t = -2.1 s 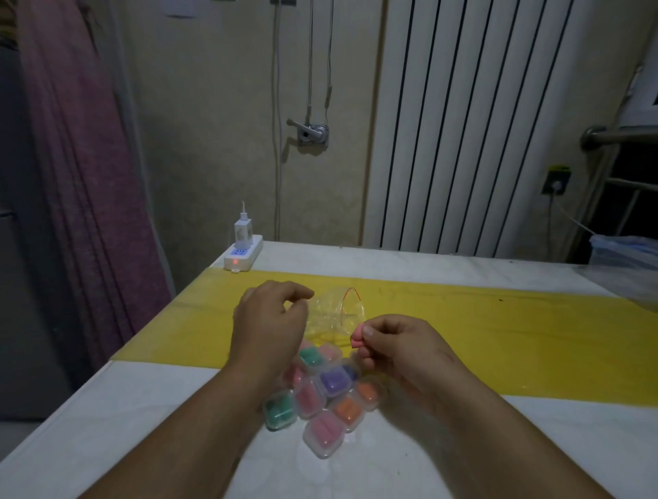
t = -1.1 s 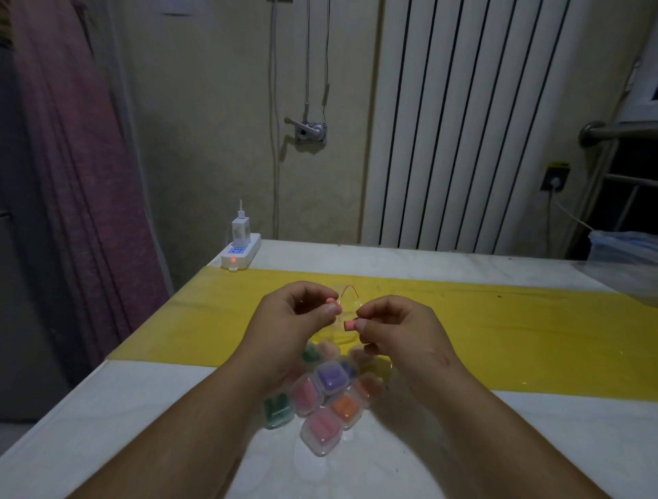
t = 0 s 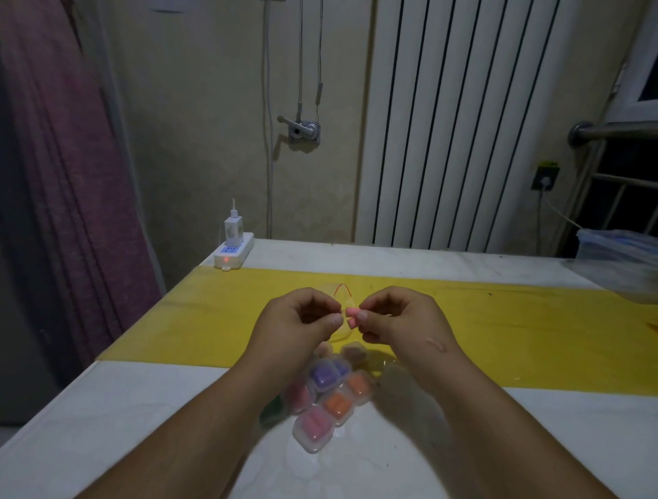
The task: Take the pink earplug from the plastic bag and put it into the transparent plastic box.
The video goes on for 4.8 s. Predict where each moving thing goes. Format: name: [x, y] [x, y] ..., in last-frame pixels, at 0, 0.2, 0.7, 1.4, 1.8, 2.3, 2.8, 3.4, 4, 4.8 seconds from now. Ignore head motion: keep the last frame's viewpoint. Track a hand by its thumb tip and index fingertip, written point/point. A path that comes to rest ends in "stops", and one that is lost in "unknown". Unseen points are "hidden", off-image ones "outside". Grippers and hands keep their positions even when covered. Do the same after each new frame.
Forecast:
pair of pink earplugs: [352, 317] [376, 314] [385, 321] [378, 310] [375, 309] [354, 334] [354, 326] hidden hidden hidden
small transparent plastic box: hidden [439, 427] [439, 427] [404, 431] [389, 382] [324, 319] [327, 327] [334, 319] [334, 310] [331, 315]
left hand: [339, 318]/[341, 311] [355, 321]/[357, 320] [436, 417]/[449, 393] [399, 416]/[416, 390] [398, 408]/[412, 362] [330, 342]/[328, 312] [330, 345]/[331, 326] [344, 338]/[342, 294] [337, 318]/[342, 283] [340, 324]/[335, 305]
right hand: [350, 313]/[360, 313] [371, 311]/[381, 309] [378, 314]/[388, 319] [375, 303]/[382, 305] [375, 304]/[378, 298] [358, 327]/[347, 324] [335, 335]/[337, 326] [348, 317]/[343, 321] [346, 321]/[337, 317] [344, 318]/[336, 322]

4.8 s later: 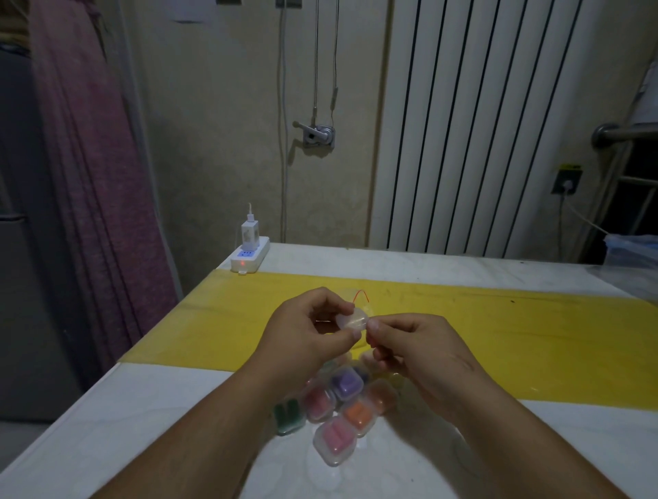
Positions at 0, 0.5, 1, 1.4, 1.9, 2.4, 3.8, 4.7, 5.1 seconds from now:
pair of pink earplugs: hidden hidden hidden [372, 314] [352, 321] [357, 331] [360, 325] [365, 407] [352, 401]
small transparent plastic box: [352, 321] [356, 328] [346, 329] [346, 329] [340, 326] [344, 330] [360, 325] [365, 408] [352, 401]
left hand: [361, 330]/[355, 311] [366, 334]/[357, 322] [319, 315]/[348, 295] [351, 342]/[353, 309] [354, 341]/[354, 309] [356, 347]/[359, 311] [359, 329]/[361, 302] [319, 302]/[326, 295] [271, 299]/[287, 284]
right hand: [365, 325]/[356, 329] [369, 339]/[376, 360] [361, 340]/[356, 344] [369, 314]/[370, 309] [355, 318]/[353, 314] [349, 322]/[376, 314] [373, 295]/[356, 320] [359, 402]/[370, 391] [356, 339]/[365, 355]

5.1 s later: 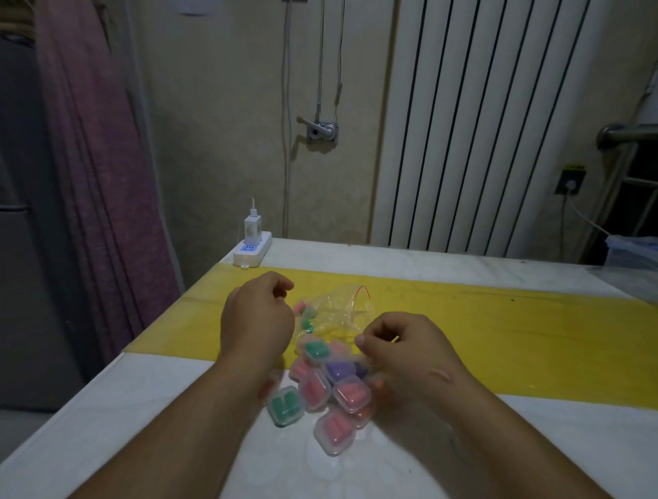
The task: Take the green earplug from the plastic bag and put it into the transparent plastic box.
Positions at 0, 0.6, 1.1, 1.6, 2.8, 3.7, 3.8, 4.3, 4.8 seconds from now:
clear plastic zip bag: [335, 312] [331, 303] [330, 288] [325, 292] [330, 288] [322, 286] [323, 284] [328, 306] [368, 303]
pair of green earplugs: [307, 320] [307, 320] [313, 296] [314, 305] [323, 306] [325, 302] [336, 295] [366, 276] [374, 311]
pair of pink earplugs: [299, 308] [299, 308] [307, 285] [307, 290] [319, 288] [307, 287] [311, 282] [300, 307] hidden
left hand: [274, 292]/[289, 278] [298, 319]/[288, 315] [294, 296]/[294, 294] [298, 324]/[301, 283] [321, 317]/[317, 277] [318, 310]/[309, 269] [309, 304]/[302, 269] [288, 319]/[299, 316] [339, 300]/[348, 291]
right hand: [357, 334]/[366, 349] [365, 297]/[345, 297] [337, 291]/[332, 284] [335, 297]/[325, 296] [321, 299]/[326, 288] [309, 307]/[324, 301] [319, 302]/[324, 291] [359, 276]/[363, 272] [377, 311]/[377, 302]

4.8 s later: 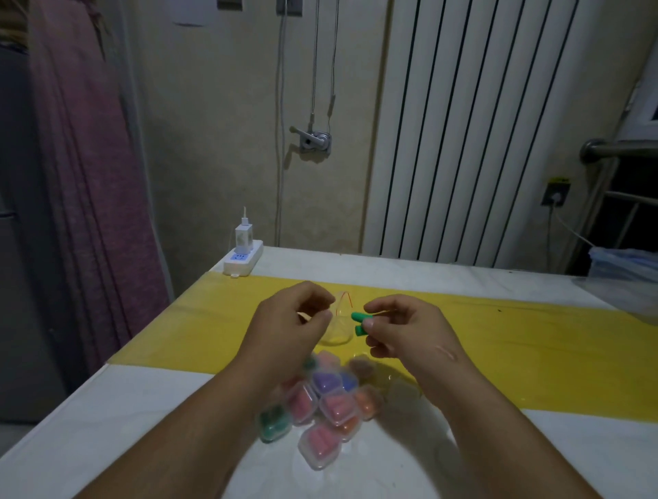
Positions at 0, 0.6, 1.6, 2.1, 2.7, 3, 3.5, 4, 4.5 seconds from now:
pair of green earplugs: [361, 323] [359, 323] [356, 328] [403, 315] [403, 312] [381, 319] [362, 333] [361, 334] [355, 334]
small transparent plastic box: [403, 395] [403, 395] [403, 395] [403, 395] [393, 374] [352, 324] [340, 315] stops
left hand: [327, 312]/[336, 303] [342, 328]/[346, 324] [346, 327]/[345, 320] [401, 366]/[402, 340] [403, 377]/[396, 357] [347, 331]/[369, 303] [331, 323]/[345, 296] [333, 323]/[344, 296] [324, 317]/[335, 296]
right hand: [365, 323]/[364, 314] [369, 325]/[378, 317] [357, 331]/[354, 311] [405, 310]/[407, 308] [408, 309]/[408, 307] [387, 314]/[388, 310] [362, 315]/[354, 324] [358, 314]/[352, 323] [350, 316]/[347, 326]

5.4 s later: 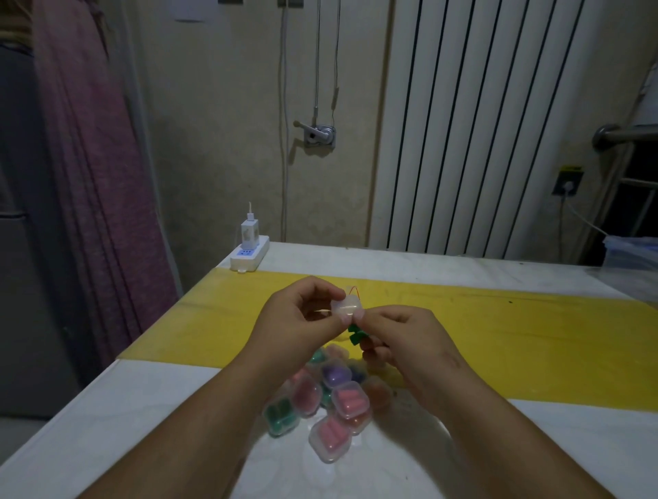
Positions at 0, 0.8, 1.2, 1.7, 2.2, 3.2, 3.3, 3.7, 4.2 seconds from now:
pair of green earplugs: [357, 333] [361, 333] [358, 334] [363, 332] [361, 309] [354, 319] stops
small transparent plastic box: [347, 310] [350, 309] [349, 312] [349, 319] [335, 318] [338, 318] [338, 318] [341, 314] [354, 317]
left hand: [349, 318]/[346, 297] [351, 313]/[350, 298] [356, 315]/[350, 304] [326, 319]/[347, 292] [344, 332]/[349, 300] [353, 337]/[354, 302] [353, 337]/[354, 302] [351, 329]/[346, 292] [345, 318]/[357, 298]
right hand: [354, 314]/[349, 329] [358, 318]/[353, 331] [353, 313]/[347, 326] [361, 317]/[354, 326] [369, 307]/[370, 299] [363, 303]/[369, 301] [361, 304]/[363, 298] [364, 307]/[360, 303] [364, 305]/[363, 303]

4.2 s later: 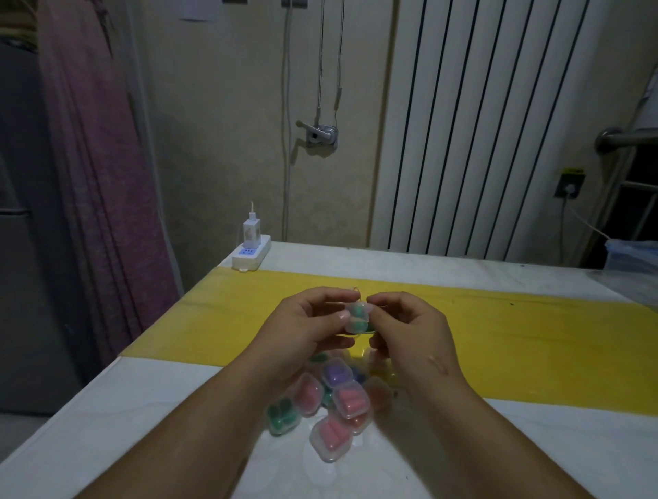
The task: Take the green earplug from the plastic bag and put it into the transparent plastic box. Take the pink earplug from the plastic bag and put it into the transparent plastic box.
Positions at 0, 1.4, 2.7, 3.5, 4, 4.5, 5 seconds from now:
clear plastic zip bag: [353, 295] [353, 295] [357, 286] [355, 303] [360, 307] [358, 308] [345, 301]
pair of green earplugs: [357, 317] [375, 364] [373, 377] stops
small transparent plastic box: [356, 317] [375, 364] [373, 377] stops
pair of pink earplugs: hidden [294, 315] [323, 297] [338, 306] [348, 315] [348, 311] [371, 303]
left hand: [347, 319]/[359, 298] [285, 323]/[299, 298] [324, 306]/[326, 280] [331, 314]/[343, 292] [341, 314]/[336, 307] [341, 311]/[342, 306] [300, 301]/[301, 291]
right hand: [366, 305]/[365, 303] [371, 351]/[383, 355] [371, 316]/[361, 312] [354, 314]/[337, 284] [353, 308]/[362, 313] [344, 313]/[343, 317] [366, 302]/[365, 303]

